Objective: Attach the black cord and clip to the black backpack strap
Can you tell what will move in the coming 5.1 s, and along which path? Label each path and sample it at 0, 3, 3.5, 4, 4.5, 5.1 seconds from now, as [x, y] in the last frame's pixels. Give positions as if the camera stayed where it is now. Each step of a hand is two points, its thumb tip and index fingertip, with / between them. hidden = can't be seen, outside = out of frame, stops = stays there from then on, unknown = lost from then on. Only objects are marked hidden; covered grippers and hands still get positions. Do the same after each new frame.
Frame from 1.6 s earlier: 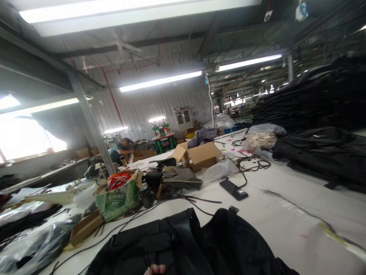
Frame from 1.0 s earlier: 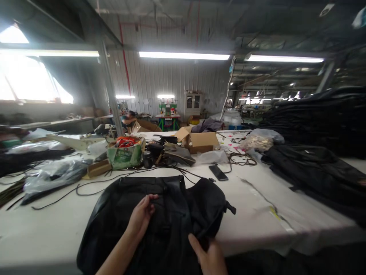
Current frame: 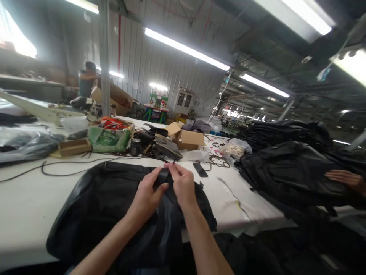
black cord: [170, 166] hidden hidden hidden hidden [160, 196]
small black plastic clip: hidden hidden hidden hidden [153, 215] [151, 228]
left hand: [163, 183]/[161, 172] [33, 145]/[25, 145] unknown

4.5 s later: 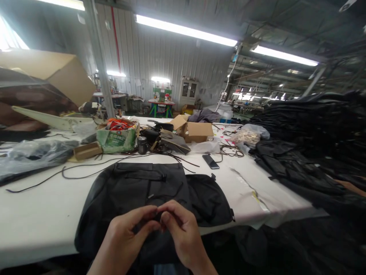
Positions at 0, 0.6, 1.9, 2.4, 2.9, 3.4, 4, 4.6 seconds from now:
black cord: hidden [165, 196] [156, 195] [173, 181] [174, 178] [174, 180] [174, 184] [176, 181]
small black plastic clip: [158, 216] [158, 230] [152, 206] [161, 192] [166, 182] stops
left hand: [158, 225]/[157, 211] [159, 239]/[167, 219] [152, 209]/[156, 203] [163, 194]/[164, 191] [167, 185]/[167, 180] [168, 185]/[168, 181] [170, 187]/[172, 183] [169, 185]/[168, 182]
right hand: [163, 214]/[157, 214] [162, 218]/[160, 205] [166, 195]/[164, 199] [174, 181]/[170, 179] [176, 180]/[175, 181] [177, 180]/[174, 182] [175, 182]/[172, 185] [177, 185]/[175, 182]

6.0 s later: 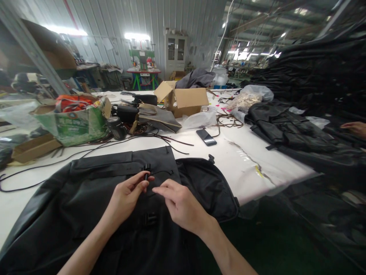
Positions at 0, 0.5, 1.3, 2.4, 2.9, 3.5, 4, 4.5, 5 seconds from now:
small black plastic clip: [146, 178] [148, 183] [149, 185] [150, 186] stops
left hand: [148, 182]/[149, 174] [148, 186]/[152, 179] [148, 188]/[152, 180] [148, 190]/[152, 181] stops
right hand: [165, 196]/[150, 191] [167, 186]/[153, 182] [159, 187]/[153, 186] [157, 189]/[153, 190] [157, 190]/[151, 191] [156, 189]/[151, 191] [157, 193]/[150, 186] [158, 189]/[153, 192] [156, 189]/[150, 190]

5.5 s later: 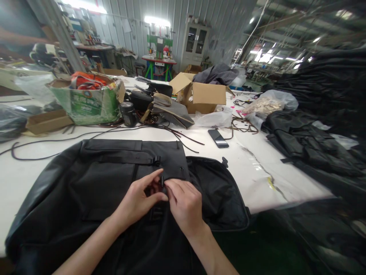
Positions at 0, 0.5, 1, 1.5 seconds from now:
black cord: [166, 180] [163, 183] [157, 182] [149, 180]
left hand: [164, 192]/[163, 171] [161, 183]/[152, 196] unknown
right hand: [170, 186]/[164, 185] [168, 190]/[161, 188] [144, 201]/[146, 184] [159, 194]/[157, 184]

